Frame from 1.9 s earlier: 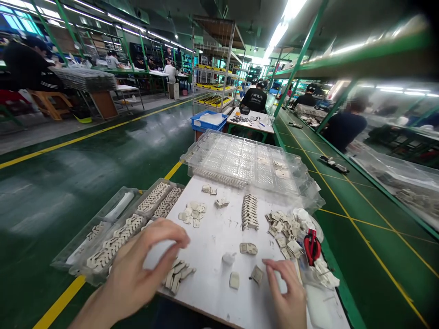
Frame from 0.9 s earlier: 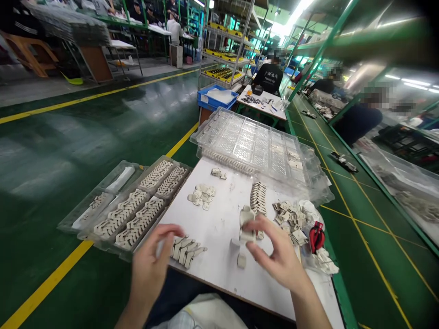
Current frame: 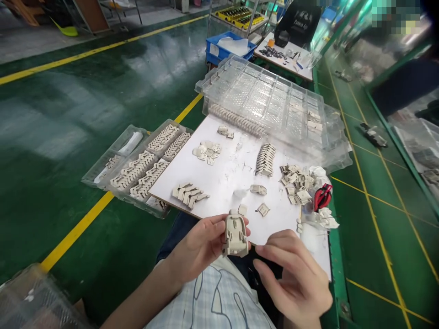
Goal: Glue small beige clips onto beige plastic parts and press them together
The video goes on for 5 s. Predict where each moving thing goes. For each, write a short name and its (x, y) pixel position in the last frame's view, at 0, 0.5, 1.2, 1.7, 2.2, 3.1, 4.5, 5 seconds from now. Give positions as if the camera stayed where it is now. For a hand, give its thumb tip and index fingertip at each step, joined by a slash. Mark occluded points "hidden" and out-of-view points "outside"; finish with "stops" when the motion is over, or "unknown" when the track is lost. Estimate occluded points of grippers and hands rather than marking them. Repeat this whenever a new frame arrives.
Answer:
beige seat-shaped plastic part: (236, 235) (243, 278) (250, 252) (235, 229) (230, 143) (237, 143) stops
beige seat-shaped plastic part: (259, 190) (259, 190) (259, 190) (259, 190) (259, 190) (258, 187) (230, 211) (232, 208)
white glue bottle with nozzle: (239, 195) (239, 195) (239, 195) (239, 195) (239, 195) (239, 195) (278, 198) (272, 199)
left hand: (231, 218)/(246, 227) (240, 247)/(259, 252) (244, 242)/(252, 236) (236, 220)/(242, 228) (232, 149)/(230, 147) (215, 185)/(222, 186) (228, 210)/(236, 204) (229, 202)/(238, 206)
right hand: (254, 261)/(251, 253) (255, 280)/(261, 267) (253, 261)/(253, 256) (315, 225)/(309, 225) (274, 224)/(267, 225) (260, 188)/(260, 182) (274, 198)/(274, 197) (271, 188)/(271, 204)

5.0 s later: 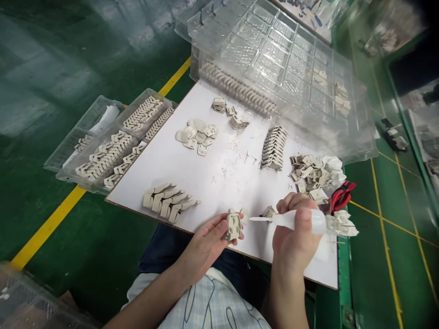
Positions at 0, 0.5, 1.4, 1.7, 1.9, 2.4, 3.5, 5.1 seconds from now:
beige seat-shaped plastic part: (234, 226) (235, 226) (235, 226) (235, 226) (235, 225) (235, 225) (235, 224) (252, 269)
small rounded beige clip: (245, 215) hidden hidden hidden hidden hidden hidden (248, 236)
white glue bottle with nozzle: (299, 220) (285, 218) (281, 218) (282, 218) (286, 221) (283, 222) (288, 225) (255, 180)
left hand: (229, 218)/(241, 218) (232, 217)/(244, 221) (232, 218)/(244, 220) (233, 218)/(245, 221) (232, 218)/(246, 219) (232, 218)/(245, 217) (232, 218)/(243, 216) (243, 274)/(258, 262)
right hand: (302, 206)/(293, 223) (285, 202)/(280, 223) (280, 201)/(276, 222) (281, 201)/(277, 222) (285, 203)/(282, 229) (283, 206)/(281, 228) (292, 209)/(286, 231) (261, 245)/(254, 246)

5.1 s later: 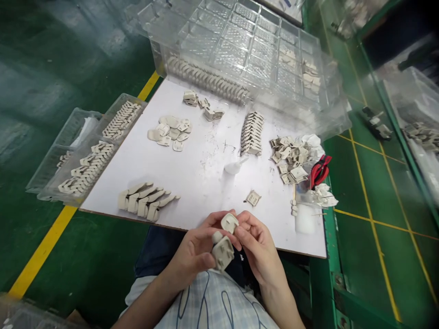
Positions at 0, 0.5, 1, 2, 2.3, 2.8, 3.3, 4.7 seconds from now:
beige seat-shaped plastic part: (222, 250) (208, 226) (212, 223) (209, 222) (209, 222) (212, 224) (214, 241) (223, 217)
small rounded beige clip: (230, 222) (224, 213) (227, 211) (225, 211) (226, 210) (228, 212) (231, 221) (228, 219)
thin metal pin: hidden (318, 203) (348, 208) (255, 205) (321, 207) (316, 209) (312, 212) (312, 212)
left hand: (213, 257)/(232, 244) (198, 216)/(214, 216) (200, 212)/(218, 213) (199, 211)/(217, 213) (199, 211)/(216, 214) (201, 213)/(219, 216) (204, 236)/(225, 238) (223, 221)/(224, 217)
right hand: (236, 228)/(234, 230) (333, 187)/(334, 194) (389, 204)/(367, 225) (280, 188)/(273, 204) (350, 199)/(332, 213) (360, 197)/(361, 205) (238, 214)/(229, 226) (226, 228)/(230, 209)

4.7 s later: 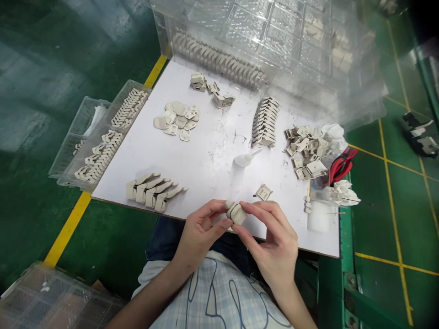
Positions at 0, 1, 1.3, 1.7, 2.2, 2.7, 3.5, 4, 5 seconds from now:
beige seat-shaped plastic part: (233, 213) (238, 217) (235, 216) (236, 216) (237, 215) (239, 220) (234, 221) (236, 222) (232, 220)
small rounded beige clip: (239, 215) (238, 221) (235, 221) (236, 221) (237, 219) (238, 224) (233, 225) (235, 225) (232, 223)
left hand: (233, 217)/(233, 213) (232, 220)/(237, 224) (231, 219)/(234, 226) (231, 218)/(232, 228) (231, 217)/(234, 225) (233, 226)/(234, 230) (230, 218)/(232, 223) (235, 223)/(234, 227) (234, 220)/(233, 227)
right hand: (235, 224)/(241, 205) (240, 223)/(242, 226) (237, 222)/(236, 221) (239, 220)/(238, 225) (240, 219)/(239, 223) (243, 223)/(242, 225) (240, 226)/(238, 221) (240, 227)/(240, 226) (241, 220)/(236, 224)

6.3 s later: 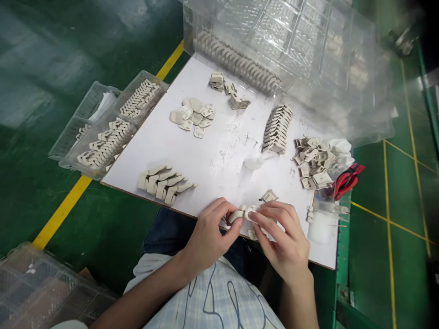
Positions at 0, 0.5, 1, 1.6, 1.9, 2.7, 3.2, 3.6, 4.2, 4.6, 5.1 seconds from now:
beige seat-shaped plastic part: (235, 217) (232, 213) (236, 214) (234, 213) (234, 214) (236, 213) (235, 208) (236, 207) (236, 219) (229, 212) (219, 212)
small rounded beige clip: hidden hidden hidden (233, 216) (233, 217) hidden hidden (233, 201) (236, 216) (229, 209) (218, 204)
square slotted beige clip: (269, 196) (269, 196) (269, 196) (269, 196) (269, 196) (269, 196) (269, 196) (269, 196) (269, 196) (266, 202) (236, 203)
crumpled white tissue: (252, 220) (258, 223) (258, 221) (263, 217) (264, 221) outside (345, 207) stops
left hand: (237, 216)/(237, 225) (236, 215)/(234, 224) (238, 215)/(237, 223) (237, 213)/(233, 221) (237, 212)/(234, 220) (238, 212)/(236, 219) (236, 210)/(232, 210) (233, 199)/(233, 201) (238, 225)/(250, 215) (230, 215)/(239, 212) (212, 207)/(229, 207)
right hand: (255, 222)/(246, 215) (263, 223)/(253, 216) (264, 222)/(256, 215) (266, 220)/(258, 216) (270, 219)/(264, 213) outside (354, 210)/(342, 204) unknown

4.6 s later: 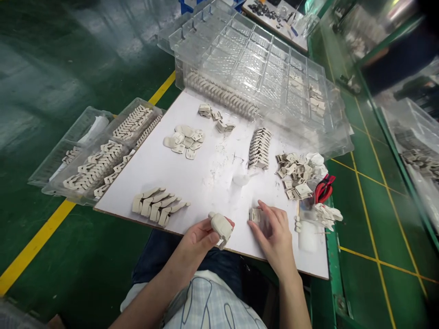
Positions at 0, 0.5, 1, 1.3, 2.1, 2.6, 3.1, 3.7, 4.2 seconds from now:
beige seat-shaped plastic part: (220, 228) (211, 229) (211, 217) (209, 215) (213, 219) (213, 219) (213, 218) (213, 219) (218, 225)
small rounded beige clip: (220, 225) (210, 221) (210, 208) (208, 206) (212, 210) (213, 210) (213, 209) (213, 210) (218, 216)
square slotted beige clip: (256, 216) (226, 219) (226, 209) (225, 209) (228, 212) (228, 212) (228, 212) (229, 213) (235, 217)
white glue bottle with nozzle: (239, 180) (239, 180) (292, 190) (282, 209) (270, 208) (268, 209) (273, 208) (286, 193) (256, 190)
left hand: (221, 231)/(230, 227) (204, 224)/(220, 223) (205, 207)/(223, 204) (202, 205)/(223, 204) (205, 209)/(230, 210) (207, 209)/(231, 210) (206, 209)/(227, 212) (207, 210)/(225, 210) (212, 213)/(226, 208)
right hand: (252, 221)/(258, 201) (247, 192)/(254, 177) (305, 190)/(288, 200) (277, 191)/(275, 212) (262, 191)/(267, 216) (262, 192)/(267, 217) (268, 191)/(271, 217) (302, 187)/(282, 198) (276, 203)/(291, 193)

